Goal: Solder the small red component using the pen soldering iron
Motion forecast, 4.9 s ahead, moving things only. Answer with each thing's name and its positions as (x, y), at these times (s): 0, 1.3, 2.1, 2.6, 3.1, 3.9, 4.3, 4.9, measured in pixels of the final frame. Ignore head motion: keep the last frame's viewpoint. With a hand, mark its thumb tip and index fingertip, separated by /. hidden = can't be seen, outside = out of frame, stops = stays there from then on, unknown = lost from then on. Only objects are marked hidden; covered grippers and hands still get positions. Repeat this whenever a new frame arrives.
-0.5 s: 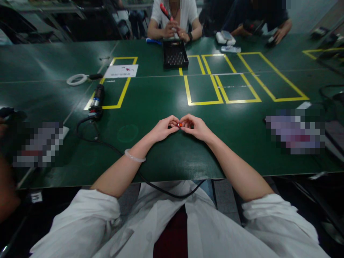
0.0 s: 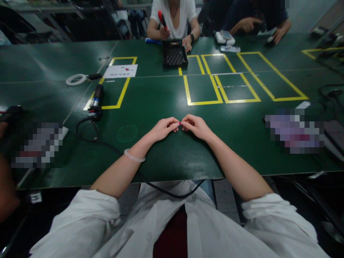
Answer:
black and blue corded pen soldering iron: (96, 101) (96, 101) (96, 101) (96, 98) (115, 101) (158, 109) (170, 111) (172, 111)
left hand: (180, 125)/(180, 126) (180, 129)/(177, 125) (166, 115)/(167, 111) (107, 105)/(93, 105) unknown

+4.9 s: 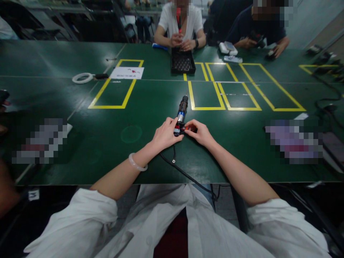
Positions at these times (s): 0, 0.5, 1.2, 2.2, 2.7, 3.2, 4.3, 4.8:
small red component: (186, 128) (183, 128) (182, 127) (112, 110) (110, 108) (153, 114) (185, 130) (184, 130)
black and blue corded pen soldering iron: (182, 115) (182, 115) (182, 115) (114, 99) (111, 97) stops
left hand: (182, 136)/(180, 120) (182, 136)/(180, 120) (185, 130)/(179, 116) (117, 113)/(106, 107) (114, 111)/(106, 107) (161, 112)/(162, 113) (186, 130)/(184, 131) (186, 131)/(184, 130)

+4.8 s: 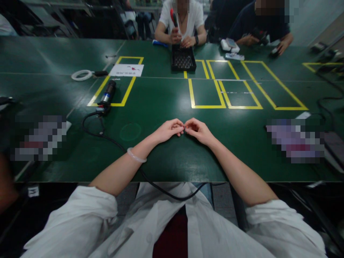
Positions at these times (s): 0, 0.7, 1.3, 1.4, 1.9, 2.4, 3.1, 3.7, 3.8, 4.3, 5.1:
left hand: (185, 129)/(184, 128) (184, 133)/(183, 128) (184, 133)/(183, 128) (184, 133)/(183, 128) (185, 132)/(183, 128) (183, 130)/(185, 125) (184, 130)/(185, 126) (184, 131)/(184, 126) (184, 132)/(184, 126) (179, 128)/(180, 125) (180, 127)/(180, 122)

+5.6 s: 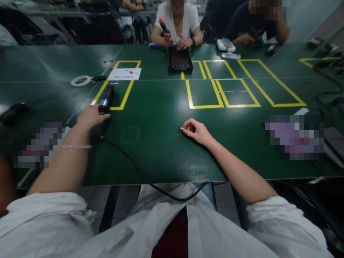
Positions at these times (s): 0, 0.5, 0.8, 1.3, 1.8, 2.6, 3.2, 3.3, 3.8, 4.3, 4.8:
small red component: (182, 129) (180, 129) (180, 129) (187, 127) (185, 127) (181, 128) (124, 116) (114, 114) (102, 115) (125, 105) (184, 128)
black and blue corded pen soldering iron: (106, 100) (124, 103) (139, 106) (183, 114) (184, 115) (184, 114) (125, 104) (114, 103) (99, 104) stops

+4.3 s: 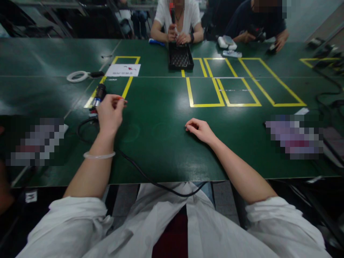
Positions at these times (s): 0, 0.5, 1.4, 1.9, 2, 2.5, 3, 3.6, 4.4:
small red component: (125, 102) (185, 126) stops
left hand: (123, 102)/(122, 99) (185, 129)/(185, 125) (183, 128)/(184, 127) (183, 129)/(184, 128) (183, 129)/(184, 128) (182, 129)/(184, 128) (183, 129)/(184, 128) (182, 129)/(184, 128) (185, 132)/(183, 127)

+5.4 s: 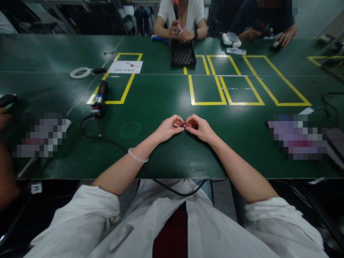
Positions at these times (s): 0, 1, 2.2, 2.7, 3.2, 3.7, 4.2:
black and blue corded pen soldering iron: (100, 98) (100, 98) (100, 98) (100, 98) (100, 98) (99, 97) (123, 99)
left hand: (185, 130)/(183, 124) (184, 129)/(183, 126) (185, 127)/(184, 125) (182, 122)/(183, 121) (136, 111)/(131, 100) (105, 113)/(98, 105) (136, 118)/(131, 108)

